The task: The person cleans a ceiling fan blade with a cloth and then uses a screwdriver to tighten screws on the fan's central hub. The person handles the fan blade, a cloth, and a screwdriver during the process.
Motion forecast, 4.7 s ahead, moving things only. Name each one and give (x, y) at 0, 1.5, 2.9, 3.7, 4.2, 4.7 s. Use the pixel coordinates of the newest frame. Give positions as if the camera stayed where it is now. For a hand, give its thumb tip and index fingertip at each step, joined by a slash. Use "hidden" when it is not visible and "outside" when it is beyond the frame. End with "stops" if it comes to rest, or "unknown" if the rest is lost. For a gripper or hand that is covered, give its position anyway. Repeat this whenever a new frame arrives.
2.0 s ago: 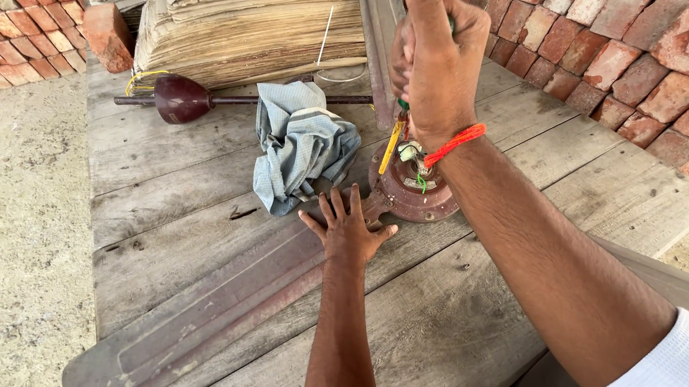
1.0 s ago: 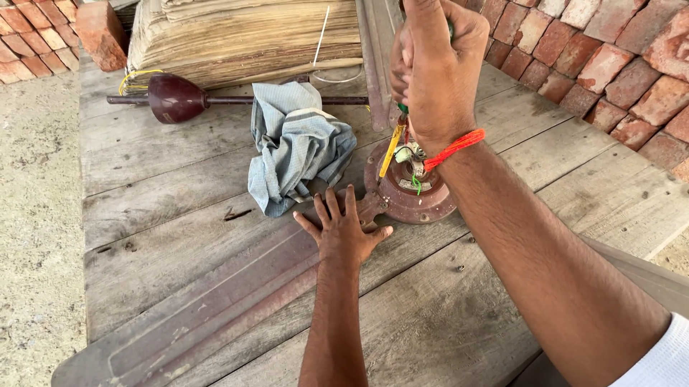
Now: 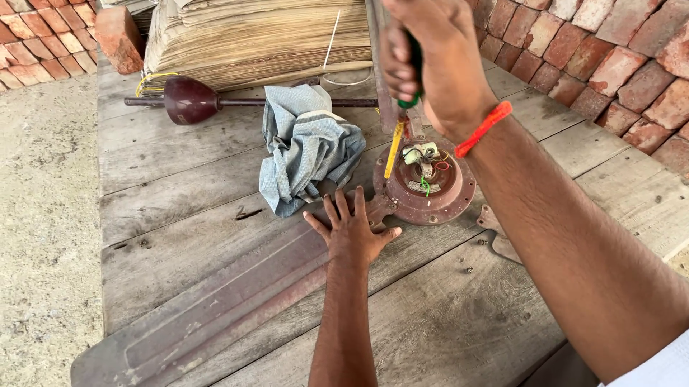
screwdriver with green handle and yellow shaft: (403, 118) (411, 104) (391, 115) (386, 102) (410, 111) (380, 125)
left hand: (401, 237)/(357, 190) (402, 235)/(359, 189) (388, 194)/(379, 193) (401, 199)/(369, 181) (410, 234)/(367, 192) (410, 229)/(368, 191)
right hand: (399, 3)/(411, 59) outside/(436, 8) outside/(391, 54) outside/(368, 23) outside/(432, 35) (347, 21)/(376, 70)

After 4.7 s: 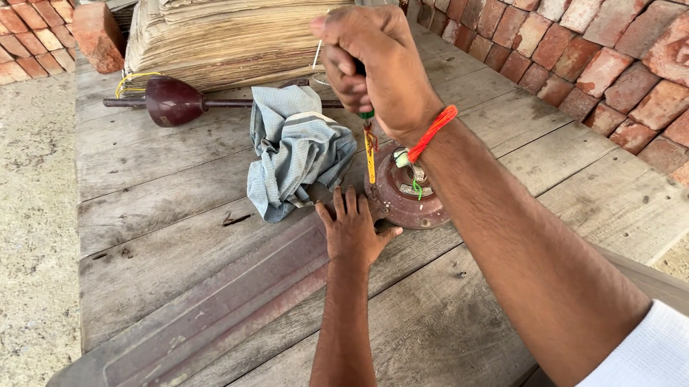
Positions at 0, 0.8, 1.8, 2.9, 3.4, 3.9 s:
screwdriver with green handle and yellow shaft: (368, 131) (387, 116) (397, 114) (357, 101) (373, 231) (373, 220)
left hand: (403, 234)/(360, 196) (403, 236)/(359, 199) (403, 235)/(360, 198) (360, 189)/(343, 179) (324, 189)/(335, 180) (381, 217)/(367, 182)
right hand: (332, 23)/(364, 75) outside/(365, 25) outside/(413, 37) (286, 101)/(348, 132) (349, 311)/(350, 289) (386, 218)/(383, 211)

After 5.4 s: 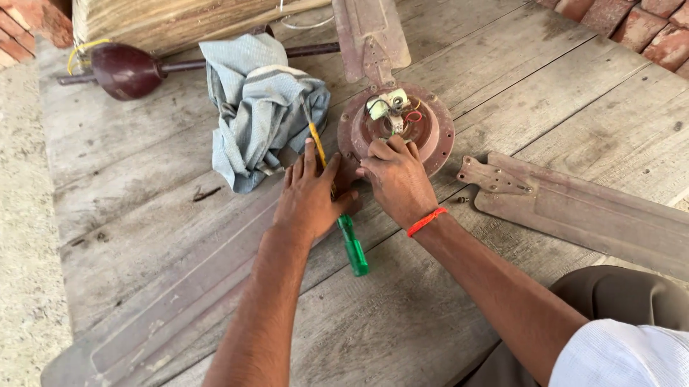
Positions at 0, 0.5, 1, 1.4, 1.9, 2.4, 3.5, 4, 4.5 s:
right hand: (365, 175)/(367, 170) (354, 176)/(364, 168) (363, 171)/(363, 167) (359, 172)/(359, 165) (358, 171)/(361, 160) (363, 172)/(360, 163) (358, 173)/(363, 164) (354, 174)/(358, 163) (363, 172)/(354, 162)

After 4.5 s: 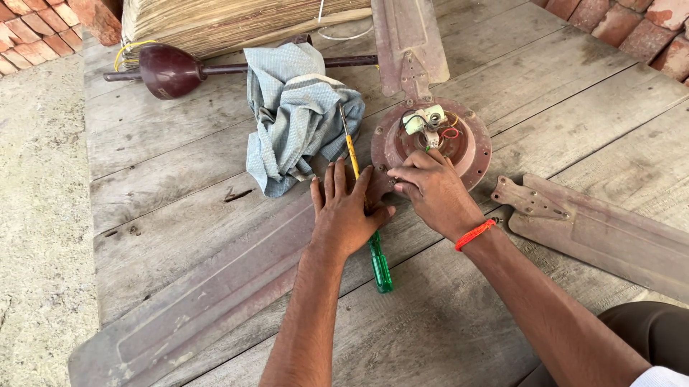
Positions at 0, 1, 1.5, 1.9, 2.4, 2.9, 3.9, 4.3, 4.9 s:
screwdriver with green handle and yellow shaft: (363, 199) (364, 199) (364, 199) (364, 199) (364, 198) (363, 197) (362, 197) (362, 197) (384, 193)
right hand: (399, 187)/(391, 176) (394, 189)/(393, 177) (389, 187)/(394, 181) (395, 187)/(392, 180) (393, 188)/(392, 180) (397, 186)/(393, 178) (386, 182)/(401, 177) (380, 222)/(384, 206) (412, 242)/(414, 217)

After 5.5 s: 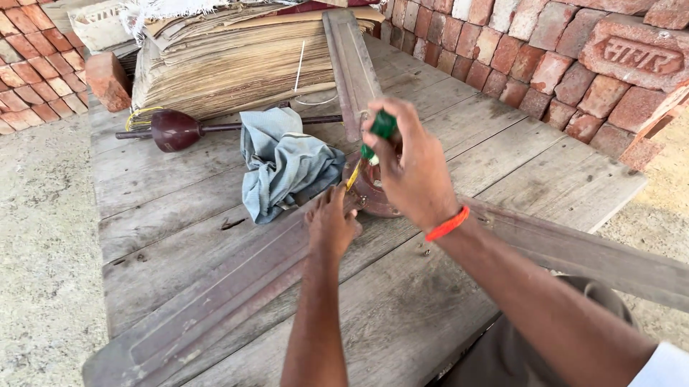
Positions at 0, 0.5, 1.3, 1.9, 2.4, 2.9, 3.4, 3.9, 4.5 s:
screwdriver with green handle and yellow shaft: (361, 167) (348, 135) (356, 130) (347, 132) (343, 136) (337, 143) (338, 142) (357, 122) (347, 118)
left hand: (353, 214)/(342, 182) (360, 228)/(357, 191) (360, 226)/(359, 191) (356, 221)/(358, 192) (356, 214)/(359, 195) (357, 208)/(359, 197) (354, 216)/(358, 196) (352, 221)/(357, 193) (355, 208)/(354, 197)
right hand: (367, 138)/(374, 106) (339, 82)/(338, 38) (351, 77)/(353, 37) (341, 82)/(343, 43) (332, 95)/(334, 55) (325, 107)/(325, 68) (327, 106)/(327, 69) (352, 39)/(351, 56) (340, 12)/(352, 65)

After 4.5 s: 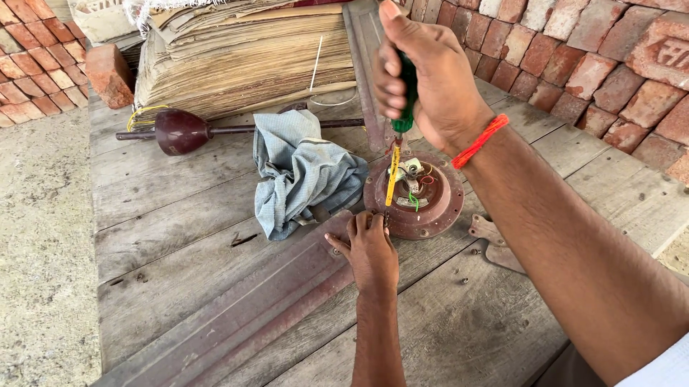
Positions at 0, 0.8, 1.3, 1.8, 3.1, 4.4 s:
screwdriver with green handle and yellow shaft: (397, 143) (392, 138) (389, 138) (401, 142) (388, 147) (375, 144)
right hand: (400, 10)/(407, 77) (377, 18)/(371, 60) (388, 12)/(384, 68) (389, 30)/(400, 59) (374, 18)/(396, 66) (353, 32)/(357, 86)

